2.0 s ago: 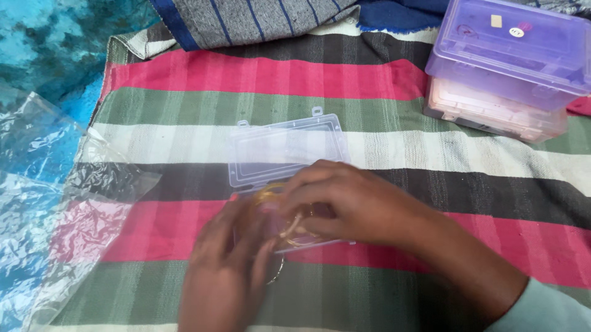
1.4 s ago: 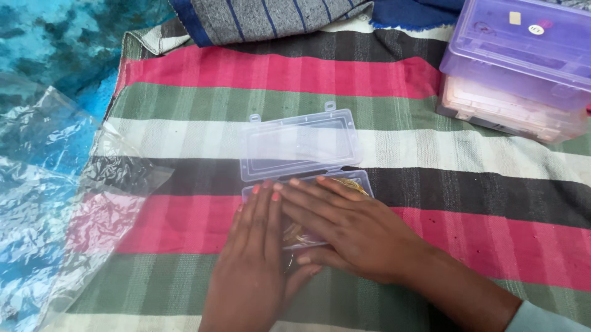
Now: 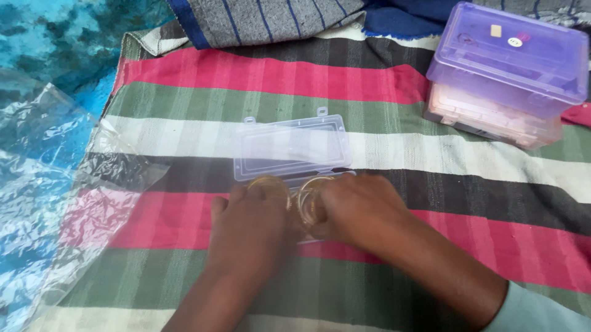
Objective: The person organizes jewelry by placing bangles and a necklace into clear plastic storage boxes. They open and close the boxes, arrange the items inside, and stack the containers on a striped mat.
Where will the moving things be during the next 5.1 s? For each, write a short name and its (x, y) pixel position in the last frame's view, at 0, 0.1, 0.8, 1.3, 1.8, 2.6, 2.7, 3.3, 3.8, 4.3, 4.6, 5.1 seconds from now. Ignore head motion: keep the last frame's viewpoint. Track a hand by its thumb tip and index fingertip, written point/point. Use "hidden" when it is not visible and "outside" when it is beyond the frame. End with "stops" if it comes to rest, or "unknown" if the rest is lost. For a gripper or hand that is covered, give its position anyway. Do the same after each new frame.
bunch of gold bangles: (291, 201) (290, 202) (282, 188) (261, 186) (236, 187) (255, 208) (253, 208) (268, 192) (265, 206) (261, 202) (248, 203) (253, 205)
thin gold bangle: hidden hidden hidden hidden hidden (306, 162) (292, 166) (294, 180) (286, 191) (291, 165) (333, 187) (331, 188)
left hand: (298, 227)/(284, 204) (296, 219)/(283, 200) (286, 172)/(277, 188) (243, 155)/(263, 157) (233, 174)/(242, 172) (258, 195)/(271, 191) (261, 193)/(272, 191) (276, 199)/(278, 195) (278, 211)/(280, 205) (270, 199)/(276, 195) (255, 193)/(263, 187) (262, 200)/(268, 191)
right hand: (310, 235)/(327, 221) (301, 236)/(318, 221) (292, 193)/(296, 188) (286, 171)/(279, 163) (298, 216)/(306, 213) (308, 175)/(301, 156) (300, 183)/(292, 170) (289, 199)/(298, 189) (303, 212)/(296, 206) (308, 197)/(306, 190) (345, 211)/(343, 199) (330, 204)/(333, 193)

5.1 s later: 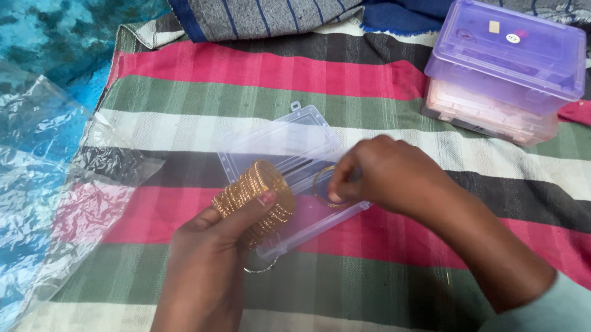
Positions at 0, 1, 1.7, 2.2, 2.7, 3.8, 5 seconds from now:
bunch of gold bangles: (254, 202) (205, 192) (232, 197) (238, 201) (224, 204) (244, 208) (202, 210)
thin gold bangle: (332, 185) (277, 216) stops
thin gold bangle: hidden hidden hidden (271, 164) (314, 186) (337, 193) (275, 198)
left hand: (263, 197)/(270, 188) (216, 189)/(221, 181) (245, 192)/(251, 190) (246, 192)/(253, 188) (231, 194)/(239, 193) (256, 201)/(261, 196) (209, 198)/(216, 193)
right hand: (332, 201)/(334, 190) (297, 223)/(294, 223) (263, 206)/(268, 195) (282, 191)/(287, 185) (326, 212)/(324, 200) (321, 204)/(319, 189) (293, 220)/(287, 214)

